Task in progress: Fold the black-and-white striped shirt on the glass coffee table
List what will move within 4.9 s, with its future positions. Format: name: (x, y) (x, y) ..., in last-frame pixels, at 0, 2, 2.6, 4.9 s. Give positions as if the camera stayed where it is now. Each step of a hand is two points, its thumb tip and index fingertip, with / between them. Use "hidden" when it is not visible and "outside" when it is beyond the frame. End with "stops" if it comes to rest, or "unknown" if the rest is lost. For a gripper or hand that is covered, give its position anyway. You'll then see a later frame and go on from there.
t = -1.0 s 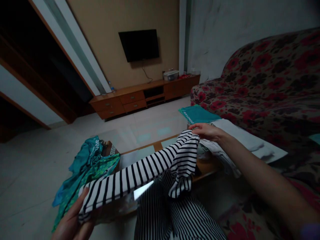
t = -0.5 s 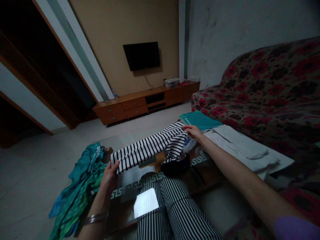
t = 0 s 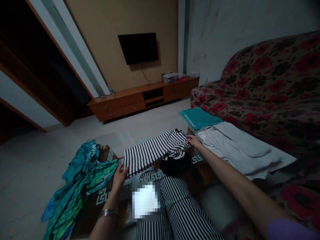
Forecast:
black-and-white striped shirt: (158, 149) (170, 165) (170, 166) (173, 173)
left hand: (128, 167)/(125, 164) outside/(206, 217) outside unknown

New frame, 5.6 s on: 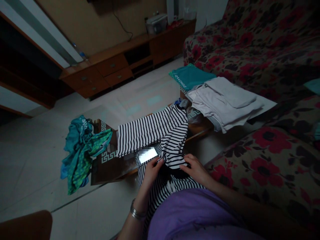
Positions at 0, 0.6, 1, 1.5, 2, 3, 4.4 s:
black-and-white striped shirt: (158, 131) (159, 131) (155, 131) (154, 128) (148, 132) (150, 133) (151, 131)
left hand: (164, 160)/(165, 161) (173, 169)/(172, 165) (167, 129)/(171, 123) (166, 131)/(169, 125) (154, 138)/(156, 134) unknown
right hand: (181, 166)/(182, 165) (189, 162)/(187, 159) (185, 170)/(182, 165) (183, 166)/(177, 163) (150, 124)/(149, 128) (178, 129)/(178, 128) (181, 126)/(179, 125)

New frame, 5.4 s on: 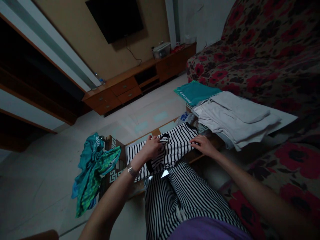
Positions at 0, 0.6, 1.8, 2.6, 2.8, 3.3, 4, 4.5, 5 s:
left hand: (161, 149)/(162, 151) (161, 148)/(164, 149) (161, 134)/(159, 135) (149, 160)/(144, 157) (147, 161)/(144, 159) (152, 159)/(146, 156) (150, 167)/(148, 160) (147, 163)/(150, 160) (153, 146)/(157, 140)
right hand: (191, 144)/(190, 144) (191, 145)/(190, 144) (192, 143)/(190, 143) (169, 155)/(167, 152) (153, 166)/(150, 159) (162, 149)/(164, 147) (164, 150)/(165, 148) (163, 152)/(164, 148) (157, 163)/(155, 159)

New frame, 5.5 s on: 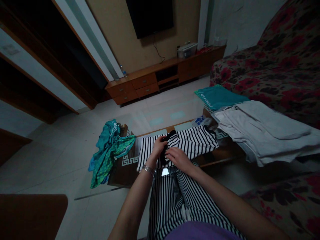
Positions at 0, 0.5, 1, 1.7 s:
black-and-white striped shirt: (178, 145) (173, 145) (173, 145) (170, 147)
left hand: (167, 142)/(167, 137) (176, 144)/(176, 135) (178, 147)/(175, 139) (178, 148)/(176, 140)
right hand: (168, 155)/(165, 154) (175, 140)/(171, 137) (210, 133)/(208, 128) (195, 133)/(195, 127)

